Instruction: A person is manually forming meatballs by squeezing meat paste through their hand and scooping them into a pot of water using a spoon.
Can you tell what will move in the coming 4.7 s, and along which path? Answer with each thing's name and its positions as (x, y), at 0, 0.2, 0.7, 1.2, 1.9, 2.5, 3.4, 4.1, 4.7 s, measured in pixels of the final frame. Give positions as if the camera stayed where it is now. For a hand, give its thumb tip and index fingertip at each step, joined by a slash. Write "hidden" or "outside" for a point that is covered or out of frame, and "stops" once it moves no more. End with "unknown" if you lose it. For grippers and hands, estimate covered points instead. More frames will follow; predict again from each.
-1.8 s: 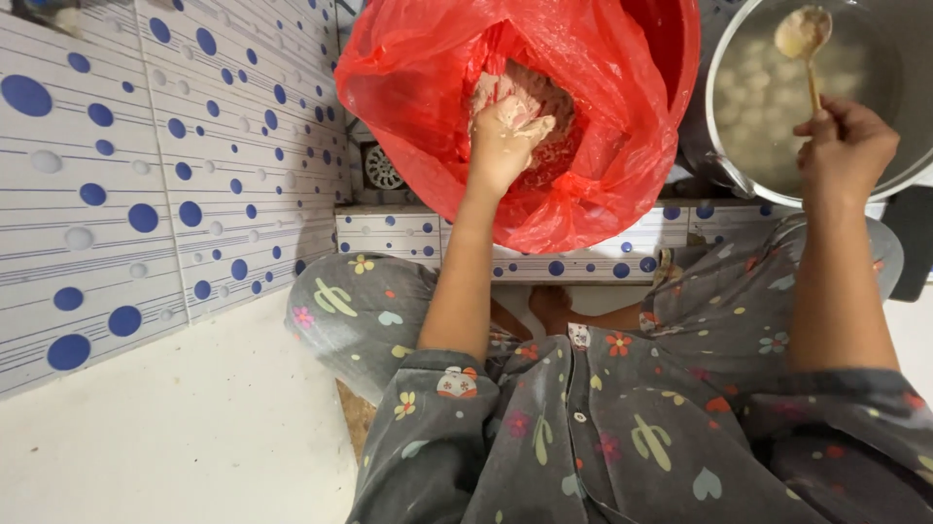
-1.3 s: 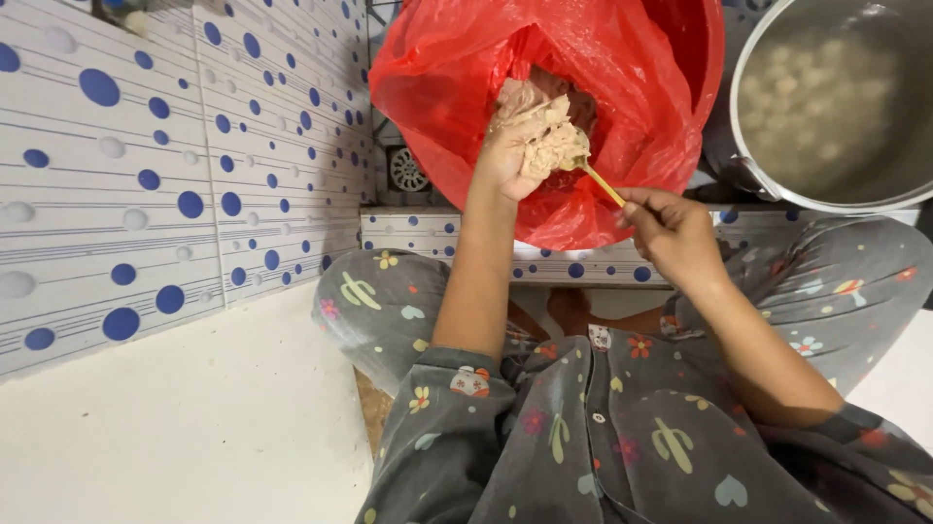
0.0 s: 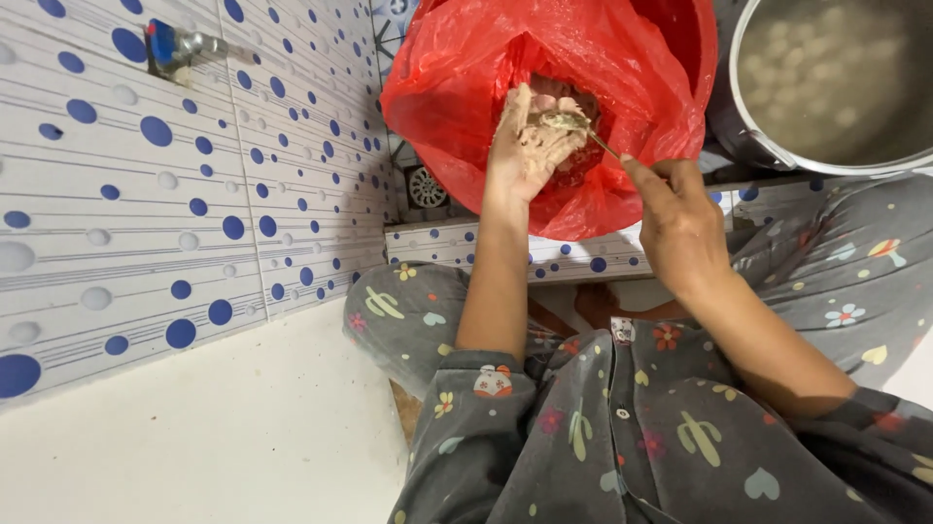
gold metal spoon: (592, 135) (584, 167) (572, 150) (744, 77) (830, 115) (850, 112) (833, 106) stops
lump of pale meat paste: (550, 135) (532, 126) (541, 132) (511, 127) (513, 142) (521, 133) (527, 119) (530, 122) (538, 121)
left hand: (519, 90)/(549, 94) (509, 88)/(528, 95) (527, 103)/(539, 113) (530, 108)/(514, 98) (529, 109)/(519, 113) (534, 104)/(538, 113) (527, 87)/(544, 119) (572, 110)/(562, 106) (578, 114)/(553, 103)
right hand: (654, 188)/(632, 159) (641, 209)/(613, 182) (644, 193)/(610, 159) (790, 128)/(783, 115) (835, 167)/(837, 150) (859, 159)/(857, 139) (850, 153)/(848, 134) stops

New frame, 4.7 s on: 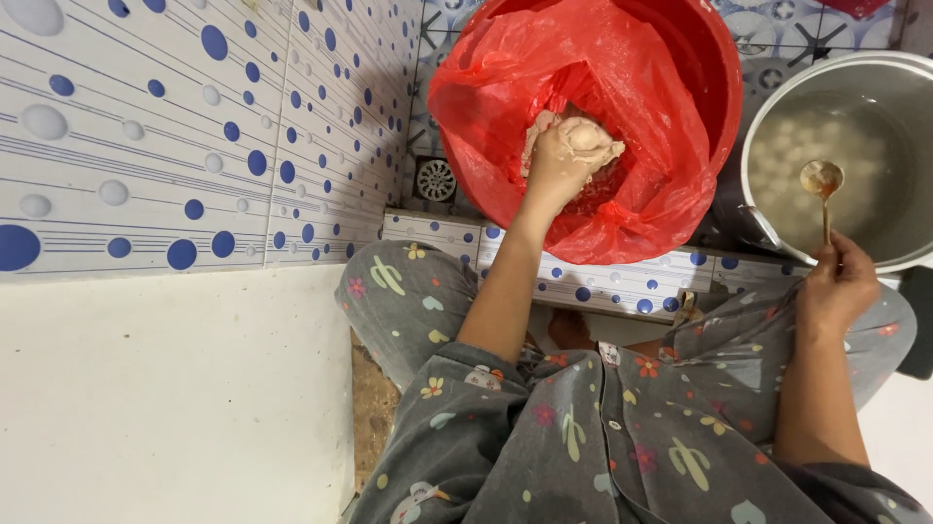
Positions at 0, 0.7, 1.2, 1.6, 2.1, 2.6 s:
gold metal spoon: (825, 202) (734, 143) (629, 129) (622, 158) (809, 157) (802, 207)
pale round meatball: (583, 137) (591, 137) (580, 132) (595, 147) (788, 136) hidden
left hand: (619, 149)/(596, 133) (634, 152)/(621, 117) (622, 149)/(608, 127) (587, 158)/(588, 159) (597, 140)/(575, 161) (586, 153)/(568, 166)
right hand: (835, 247)/(833, 233) (770, 200)/(764, 179) (688, 180)/(664, 152) (669, 197)/(655, 180) (840, 195)/(827, 183) (837, 237)/(813, 222)

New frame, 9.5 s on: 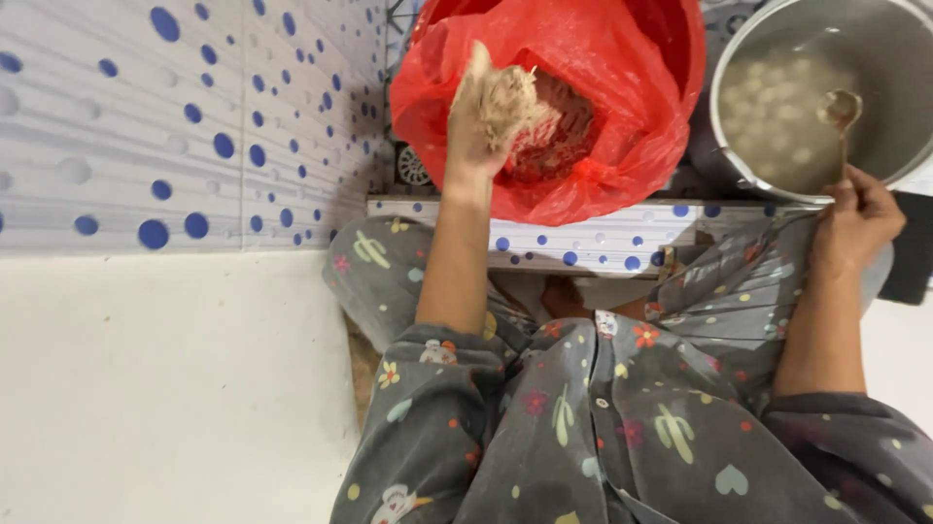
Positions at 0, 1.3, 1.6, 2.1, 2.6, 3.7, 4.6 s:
gold metal spoon: (843, 134) (845, 124) (843, 125) (842, 125) (841, 123) (828, 62) (637, 35)
lump of pale meat paste: (507, 102) (526, 101) (529, 109) (536, 102) (531, 100) (536, 109) (543, 91)
left hand: (473, 60)/(485, 46) (545, 71)/(530, 60) (550, 79)/(532, 83) (565, 77)/(551, 56) (545, 54)/(527, 91) (542, 54)/(558, 60) (568, 67)/(566, 57)
right hand: (842, 184)/(838, 163) (845, 173)/(839, 153) (846, 171)/(839, 153) (844, 173)/(838, 156) (843, 174)/(835, 157) (839, 123)/(832, 160) (686, 73)/(674, 59)

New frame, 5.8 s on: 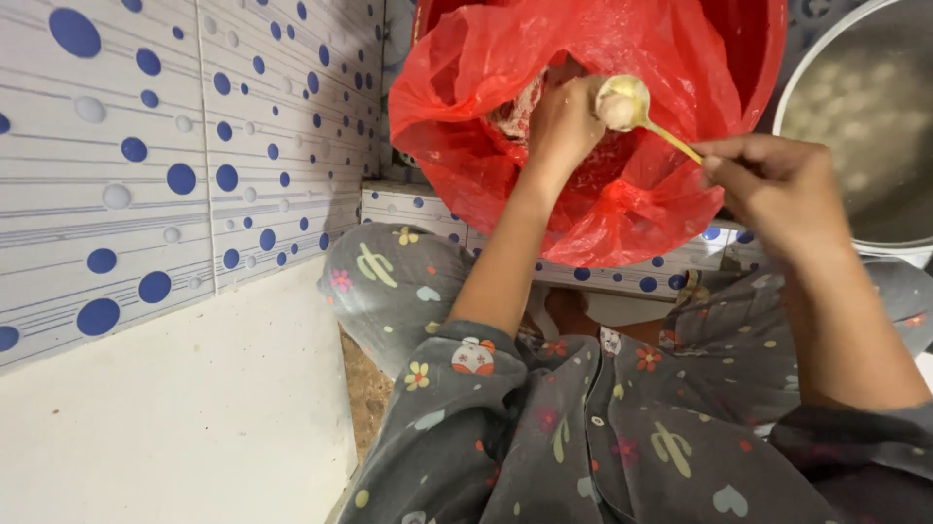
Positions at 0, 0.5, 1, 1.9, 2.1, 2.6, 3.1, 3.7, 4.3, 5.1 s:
gold metal spoon: (650, 127) (867, 131) (848, 154) (851, 158) (848, 150) (920, 168) (921, 186) (930, 187) stops
lump of pale meat paste: (580, 111) (574, 118) hidden hidden hidden (556, 139) (556, 160) (580, 156) stops
pale round meatball: (618, 109) (845, 112) hidden hidden hidden hidden hidden hidden hidden hidden
left hand: (596, 113)/(612, 98) (587, 113)/(579, 116) (536, 119)/(530, 99) (553, 148)/(547, 114) (568, 130)/(557, 124) (562, 94)/(577, 94) (588, 152)/(560, 127) (624, 121)/(619, 116) (617, 120)/(603, 135) (607, 106)/(590, 132)
right hand: (704, 162)/(696, 151) (894, 174)/(881, 161) (866, 192)/(857, 176) (860, 203)/(850, 174) (871, 189)/(862, 165) (922, 222)/(921, 196) (904, 244)/(900, 222) (916, 241)/(919, 215) (915, 236)/(910, 213) (917, 237)/(911, 211)

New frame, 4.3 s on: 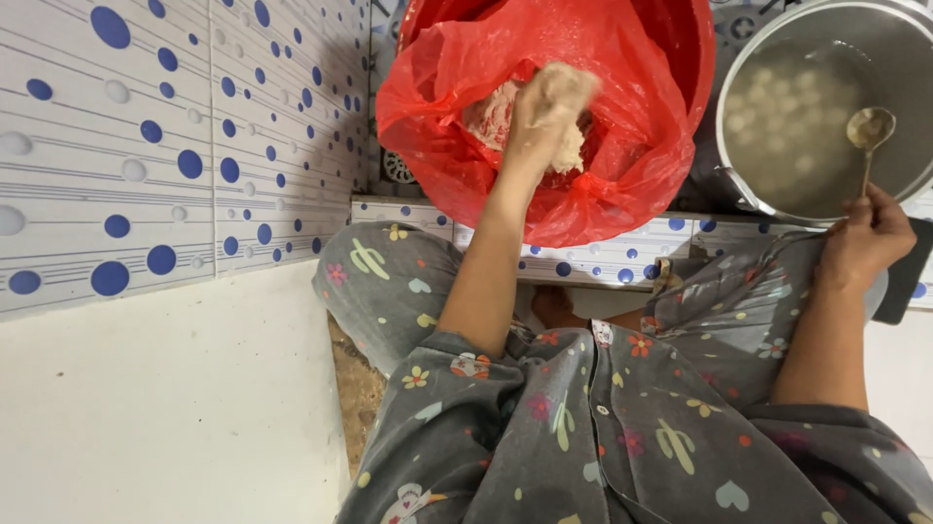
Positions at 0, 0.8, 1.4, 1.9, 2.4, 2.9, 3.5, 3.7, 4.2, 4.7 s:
gold metal spoon: (869, 151) (868, 150) (866, 149) (867, 150) (868, 107) (638, 79) (589, 104) (599, 122) (803, 104) (847, 94)
lump of pale meat paste: (563, 125) (559, 121) (559, 126) (564, 119) (553, 126) (553, 131) (549, 125) (543, 126) (550, 107) (552, 116)
pale round meatball: hidden hidden (548, 89) (558, 92) (556, 96) (554, 99) (556, 99) (567, 112) (779, 84) hidden
left hand: (590, 83)/(579, 102) (581, 69)/(568, 97) (594, 98)/(583, 99) (608, 108)/(591, 71) (581, 83)/(580, 88) (604, 119)/(584, 89) (579, 116)/(575, 103) (559, 128)/(567, 112) (575, 111)/(551, 121) (588, 103)/(549, 120)
right hand: (864, 200)/(857, 180) (866, 200)/(857, 177) (865, 197)/(858, 177) (866, 196)/(859, 179) (866, 167)/(864, 150) (704, 135)/(678, 110) (647, 142)/(628, 131) (653, 150)/(642, 157) (832, 137)/(822, 128) (839, 146)/(842, 124)

